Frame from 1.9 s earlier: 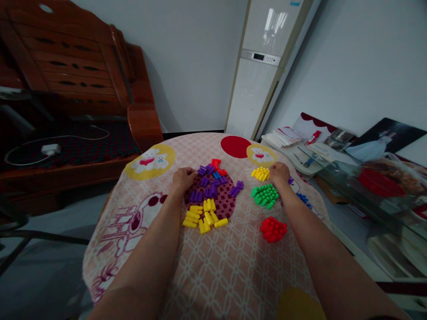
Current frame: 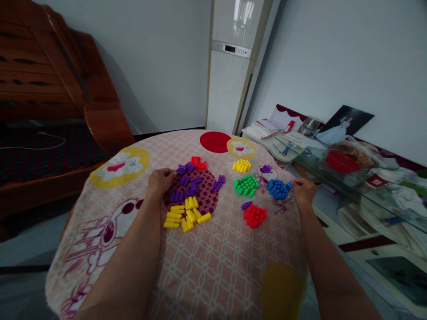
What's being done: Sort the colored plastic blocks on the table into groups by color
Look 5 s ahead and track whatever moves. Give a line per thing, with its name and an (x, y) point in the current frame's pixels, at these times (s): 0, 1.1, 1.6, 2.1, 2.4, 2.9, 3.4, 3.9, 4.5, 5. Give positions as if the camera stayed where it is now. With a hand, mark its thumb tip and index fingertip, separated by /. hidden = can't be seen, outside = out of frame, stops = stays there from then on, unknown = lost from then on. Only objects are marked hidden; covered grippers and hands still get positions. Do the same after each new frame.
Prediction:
purple block: (247, 205) (247, 205) (261, 184) (274, 165) (269, 169) hidden hidden hidden hidden hidden
purple block: (221, 180) (221, 180) (221, 180) (221, 180) (221, 180) (221, 180) (220, 180) (253, 162) (271, 171) hidden
right hand: (293, 183)/(291, 183) (244, 187)/(245, 189) (241, 203)/(245, 203) (273, 168)/(271, 164) (271, 169)/(269, 169) (265, 167)/(263, 167) (223, 178)/(218, 179) (255, 162)/(253, 160) (278, 168)/(273, 167) (235, 172)/(233, 171)

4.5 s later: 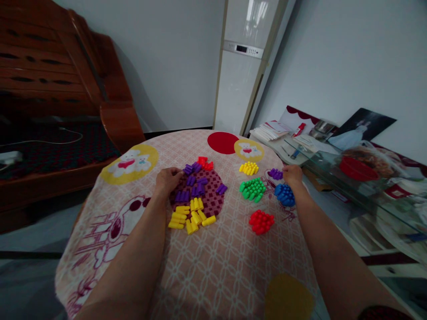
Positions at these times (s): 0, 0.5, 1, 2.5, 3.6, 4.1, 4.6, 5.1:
purple block: (222, 189) (222, 189) (225, 181) hidden hidden hidden hidden hidden
red block: (209, 166) (209, 166) (209, 166) (209, 167) (268, 205) hidden hidden hidden
right hand: (287, 172)/(281, 171) (242, 174)/(240, 173) (228, 181)/(224, 182) (212, 163)/(214, 164) (274, 205)/(269, 201) (269, 203)/(265, 203) (206, 169)/(202, 161) (202, 173)/(200, 174)

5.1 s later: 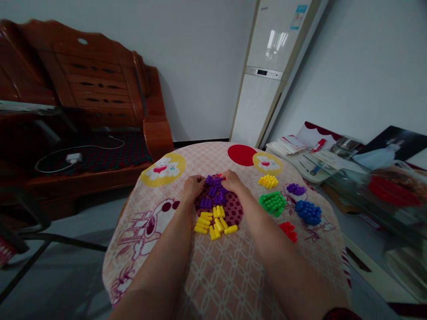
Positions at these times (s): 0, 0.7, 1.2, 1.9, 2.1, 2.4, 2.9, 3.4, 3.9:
red block: (221, 177) (219, 184) (246, 200) (296, 239) hidden hidden hidden hidden hidden
red block: hidden hidden (238, 214) (238, 214) (238, 214) (238, 214) (254, 210) (292, 252) (279, 242)
right hand: (224, 182)/(221, 183) (221, 189)/(215, 180) (254, 202)/(246, 193) (305, 236)/(300, 243) (305, 232)/(301, 240) (253, 221)/(251, 218) (256, 216)/(254, 213) (299, 256)/(301, 262) (284, 244)/(283, 250)

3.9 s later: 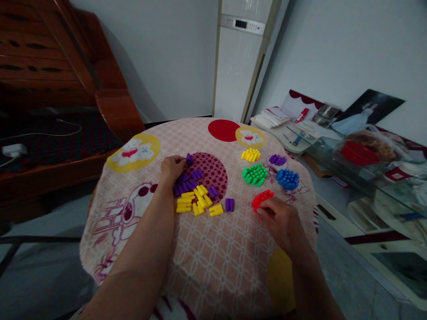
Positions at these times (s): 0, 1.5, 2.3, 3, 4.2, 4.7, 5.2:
purple block: (189, 159) (189, 159) (209, 173) (274, 143) hidden hidden hidden
purple block: hidden (205, 185) (205, 185) (205, 185) hidden (239, 159) hidden

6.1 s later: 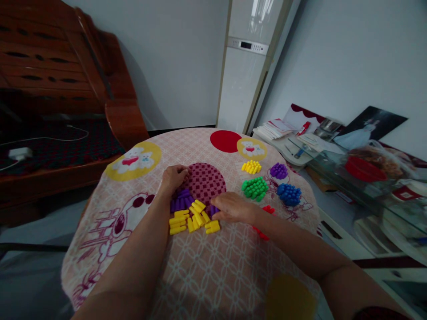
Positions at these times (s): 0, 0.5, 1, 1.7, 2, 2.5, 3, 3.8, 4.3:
purple block: (213, 211) (281, 164) hidden hidden hidden hidden hidden hidden hidden
purple block: hidden hidden hidden hidden (171, 208) (253, 166) (276, 169) hidden hidden
purple block: hidden hidden hidden hidden hidden (183, 193) (183, 193) (227, 179) (253, 171)
left hand: (186, 172)/(190, 172) (187, 172)/(189, 172) (187, 172)/(190, 172) (178, 167)/(181, 165) stops
right hand: (214, 219)/(214, 211) (283, 161)/(284, 165) (289, 168)/(289, 171) (188, 199)/(188, 200) (175, 209)/(172, 213) (257, 166)/(252, 163) (282, 175)/(276, 174) (181, 195)/(181, 198) (257, 170)/(251, 167)

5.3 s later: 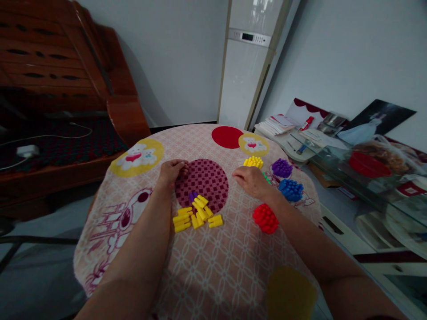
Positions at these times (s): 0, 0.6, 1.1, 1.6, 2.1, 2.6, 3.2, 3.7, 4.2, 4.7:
purple block: (193, 196) (254, 178) (293, 167) hidden hidden hidden hidden hidden hidden hidden
yellow block: (201, 201) (201, 201) (201, 201) (201, 201) (200, 206) (246, 160) hidden hidden hidden hidden
yellow block: hidden hidden (212, 214) (212, 214) (212, 214) (212, 214) (212, 214) (225, 181) (259, 167) hidden
right hand: (235, 178)/(233, 180) (198, 191)/(194, 194) (298, 163)/(295, 161) unknown

